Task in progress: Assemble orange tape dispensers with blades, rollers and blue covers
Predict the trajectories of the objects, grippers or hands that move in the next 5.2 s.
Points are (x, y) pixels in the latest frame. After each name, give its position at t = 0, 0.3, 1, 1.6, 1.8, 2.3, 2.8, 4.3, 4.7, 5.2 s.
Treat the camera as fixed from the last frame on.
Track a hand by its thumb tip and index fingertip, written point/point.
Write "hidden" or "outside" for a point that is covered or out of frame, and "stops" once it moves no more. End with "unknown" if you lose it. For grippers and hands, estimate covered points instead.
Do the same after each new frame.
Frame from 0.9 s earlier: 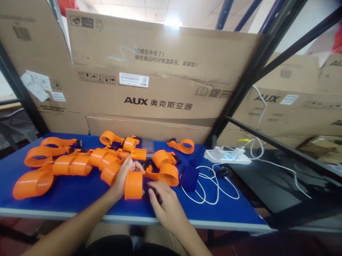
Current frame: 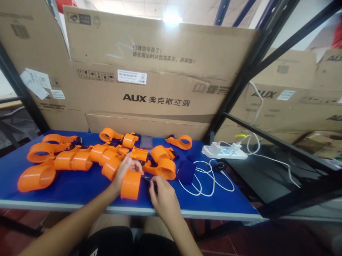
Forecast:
orange tape dispenser: (131, 181) (137, 185) (133, 204) (135, 205) (135, 205) (140, 208) (138, 203) stops
metal blade: (148, 179) (156, 179) (155, 170) (158, 171) (158, 171) (155, 172) (151, 168) (142, 167) (142, 167) hidden
left hand: (133, 157)/(138, 163) (138, 160)/(138, 159) (136, 171)/(134, 177) (139, 173)/(138, 180) (139, 172)/(137, 181) (142, 175)/(144, 178) (138, 171)/(137, 181) (138, 171)/(138, 179) (138, 171)/(137, 179) (137, 171)/(137, 176)
right hand: (153, 182)/(150, 183) (162, 178)/(159, 174) (159, 172)/(158, 169) (162, 171)/(161, 167) (161, 173)/(160, 169) (158, 175)/(155, 171) (161, 175)/(157, 169) (140, 157)/(141, 153) (135, 152)/(137, 149) (141, 160)/(138, 156)

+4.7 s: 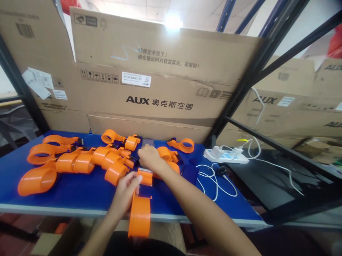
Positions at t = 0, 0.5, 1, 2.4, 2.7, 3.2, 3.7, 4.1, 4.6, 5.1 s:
orange tape dispenser: (140, 210) (142, 208) (143, 207) (137, 217) (137, 214) (138, 215) (138, 215) (138, 215) (137, 214) (141, 214)
black roller: hidden (146, 162) (145, 170) (140, 176) stops
small blue side cover: hidden hidden hidden hidden hidden hidden hidden (182, 155) (166, 158) (155, 175)
right hand: (138, 155)/(139, 152) (145, 164)/(143, 160) (147, 173)/(144, 172) (184, 159)/(183, 149) (183, 161)/(179, 157) (184, 158)/(187, 158) (189, 156)/(189, 151) (184, 158)/(179, 153) (166, 160)/(162, 154) (155, 173)/(153, 172)

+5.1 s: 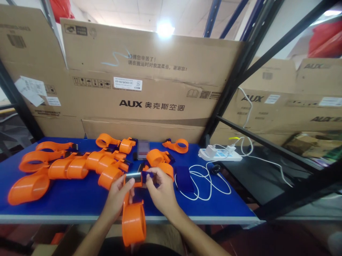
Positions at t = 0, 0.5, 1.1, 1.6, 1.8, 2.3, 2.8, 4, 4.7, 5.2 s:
orange tape dispenser: (134, 217) (139, 214) (137, 216) (142, 223) (145, 214) (140, 215) (130, 216) (132, 217) (134, 212) (137, 208)
small blue side cover: (148, 176) (142, 190) (138, 193) (144, 189) (140, 183) hidden hidden hidden hidden hidden
long translucent blue cover: hidden hidden hidden hidden hidden hidden (181, 167) (154, 171) (135, 183) (140, 183)
left hand: (133, 177)/(132, 183) (138, 182)/(137, 181) (136, 182)/(133, 188) (141, 191)/(132, 164) (141, 189)/(138, 167) (135, 181)/(139, 170) (131, 176)/(136, 169) (131, 177)/(135, 172) (131, 175)/(134, 171) (128, 174)/(131, 168)
right hand: (147, 174)/(145, 173) (146, 184)/(140, 175) (146, 188)/(137, 173) (141, 179)/(134, 170) (140, 176)/(137, 170) (134, 178)/(135, 171) (178, 163)/(180, 159) (156, 170)/(151, 159) (136, 188)/(134, 168) (138, 186)/(138, 172)

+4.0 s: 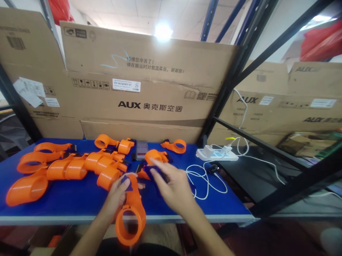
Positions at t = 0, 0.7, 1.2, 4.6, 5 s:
orange tape dispenser: (131, 216) (133, 212) (136, 208) (79, 142) (84, 144)
long translucent blue cover: (153, 171) (134, 182) (139, 183) hidden hidden
left hand: (131, 178)/(134, 172) (130, 175)/(133, 171) (127, 174)/(130, 169) (81, 131)/(76, 140) (88, 133)/(80, 133)
right hand: (154, 170)/(150, 159) (136, 188)/(133, 168) (137, 186)/(137, 172) (159, 190)/(141, 193) (158, 176)/(162, 157)

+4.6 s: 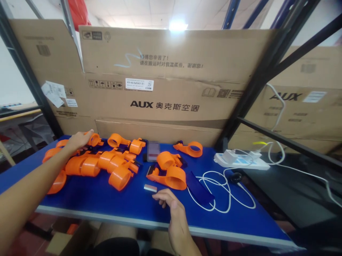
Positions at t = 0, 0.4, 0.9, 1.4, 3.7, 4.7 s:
orange tape dispenser: (172, 178) (172, 178) (177, 177) (191, 171) (198, 166) (202, 167)
orange tape dispenser: (167, 160) (167, 160) (167, 160) (171, 153) (172, 146) (172, 146)
orange tape dispenser: (116, 164) (116, 164) hidden hidden hidden (155, 144)
left hand: (95, 130)/(90, 138) (101, 132)/(94, 132) (151, 154)/(151, 147) (169, 154)/(171, 148) unknown
right hand: (172, 197)/(153, 197) (171, 181)/(176, 161) (179, 177)/(176, 166) (196, 167)/(192, 157) (206, 154)/(200, 150) (126, 197)/(119, 182)

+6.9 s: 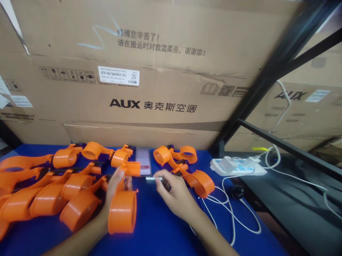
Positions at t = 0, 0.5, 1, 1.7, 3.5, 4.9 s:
orange tape dispenser: (123, 206) (132, 211) (133, 215) (134, 206) (129, 205) (137, 224)
metal blade: (153, 179) (157, 169) (155, 172) (147, 165) (133, 161) hidden
black roller: hidden hidden hidden hidden (150, 178) (140, 179)
left hand: (125, 168)/(125, 176) (135, 174)/(136, 178) (139, 177)/(139, 181) (136, 173)/(137, 179) (128, 168)/(128, 180) (140, 176)/(140, 183)
right hand: (157, 180)/(154, 181) (159, 171)/(156, 168) (158, 174)/(154, 171) (157, 174)/(153, 167) (150, 180)/(145, 174) (152, 186)/(143, 174)

